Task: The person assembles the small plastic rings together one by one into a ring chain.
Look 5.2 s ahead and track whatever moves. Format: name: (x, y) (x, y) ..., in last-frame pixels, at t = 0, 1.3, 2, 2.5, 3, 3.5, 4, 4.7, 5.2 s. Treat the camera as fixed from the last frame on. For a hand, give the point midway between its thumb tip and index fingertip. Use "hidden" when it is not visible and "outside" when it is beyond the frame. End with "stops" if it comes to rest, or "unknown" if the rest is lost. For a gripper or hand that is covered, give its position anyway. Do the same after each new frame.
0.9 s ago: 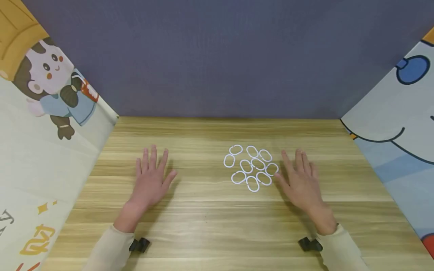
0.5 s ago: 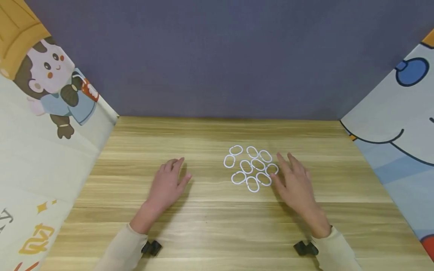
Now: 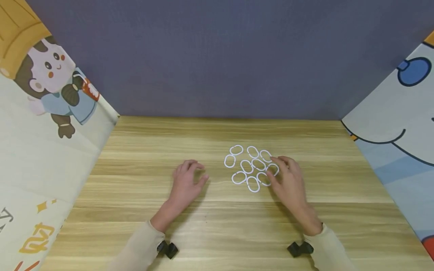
white plastic ring: (239, 178) (239, 178) (236, 178) (234, 180) (231, 184) (233, 176) (236, 177) (239, 179) (242, 182)
left hand: (207, 174) (233, 182) (230, 181) (229, 180) (228, 180) (229, 170) (234, 171) (237, 176) (241, 180)
right hand: (272, 166) (255, 179) (255, 180) (256, 181) (256, 179) (259, 174) (260, 174) (260, 180) (258, 180)

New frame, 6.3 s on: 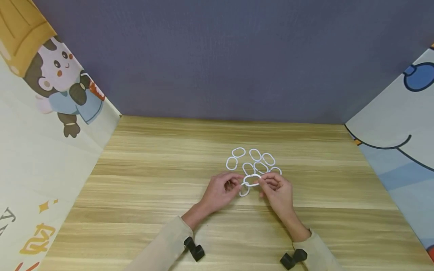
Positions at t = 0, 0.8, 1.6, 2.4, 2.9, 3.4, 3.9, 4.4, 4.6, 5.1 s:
white plastic ring: (244, 190) (238, 190) (242, 185) (230, 187) (221, 186) stops
white plastic ring: (252, 181) (247, 181) (246, 180) (234, 182) (225, 180) stops
left hand: (245, 184) (243, 183) (241, 180) (228, 183) (220, 182) stops
right hand: (262, 181) (258, 184) (258, 184) (258, 185) (268, 179) (272, 179) (273, 181) (275, 179) (277, 177) (275, 175)

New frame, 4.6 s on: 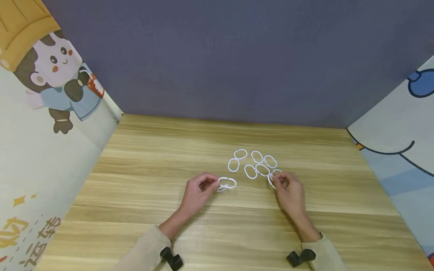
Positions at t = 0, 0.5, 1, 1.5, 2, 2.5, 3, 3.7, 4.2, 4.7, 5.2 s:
white plastic ring: (222, 188) (222, 188) (225, 190) (225, 190) (226, 191) (227, 191) (228, 191) (230, 191) (234, 192) (230, 194) (238, 195)
white plastic ring: (227, 183) (227, 183) (228, 182) (228, 182) (228, 183) (228, 183) (229, 184) (229, 184) (231, 186) (233, 188) (233, 189)
white plastic ring: (273, 181) (270, 181) (265, 179) (261, 179) (253, 181) (242, 181) (238, 182) (242, 181) (244, 180) (242, 179) (237, 181)
left hand: (221, 184) (221, 184) (221, 184) (222, 184) (222, 185) (222, 185) (224, 186) (223, 186) (225, 190) (228, 193) (226, 189)
right hand: (278, 179) (276, 177) (274, 179) (269, 177) (259, 179) (248, 180) (243, 181) (250, 182) (251, 182) (248, 186) (244, 189)

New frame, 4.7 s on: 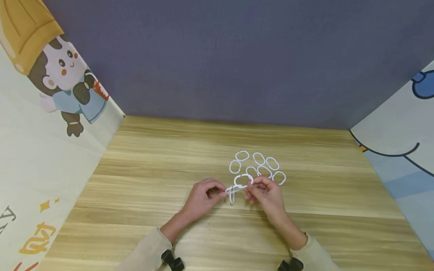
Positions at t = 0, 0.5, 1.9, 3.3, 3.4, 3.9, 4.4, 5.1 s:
white plastic ring: (235, 190) (235, 192) (227, 193) stops
white plastic ring: (243, 181) (239, 183) (230, 185) stops
right hand: (250, 188) (245, 191) (242, 194) (279, 174) (282, 174) (288, 175) (287, 177) (286, 178)

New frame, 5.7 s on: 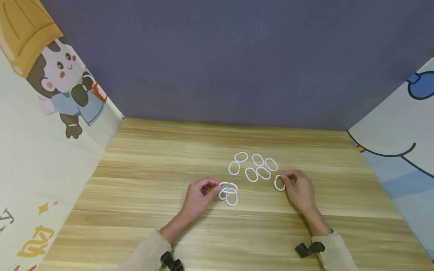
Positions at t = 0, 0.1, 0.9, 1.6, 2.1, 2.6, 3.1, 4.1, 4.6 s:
white plastic ring: (280, 183) (281, 181) (278, 181) (270, 187) (258, 188) (246, 190) (239, 191) (240, 182) (241, 181)
right hand: (286, 177) (287, 176) (285, 176) (277, 180) (264, 180) (253, 183) (244, 183) (247, 177) (249, 177)

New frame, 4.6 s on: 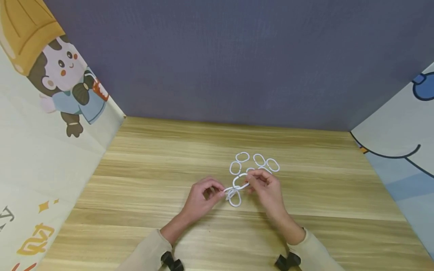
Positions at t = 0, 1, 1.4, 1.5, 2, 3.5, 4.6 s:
white plastic ring: (235, 199) (232, 200) (223, 204) (221, 207) (222, 207) (216, 212) (216, 212)
white plastic ring: (231, 195) (228, 199) (229, 202) (226, 203) (226, 203) (221, 209) (221, 209)
white plastic ring: (232, 190) (231, 194) (224, 196) (225, 196) (226, 196) (221, 201) (221, 201)
white plastic ring: (241, 181) (235, 184) (229, 187) (229, 187) (229, 187) (224, 193) (224, 194)
white plastic ring: (273, 165) (273, 165) (273, 165) (273, 165) (273, 165) (271, 173) (276, 174)
right hand: (249, 178) (245, 184) (239, 190) (239, 190) (240, 187) (278, 170) (285, 175)

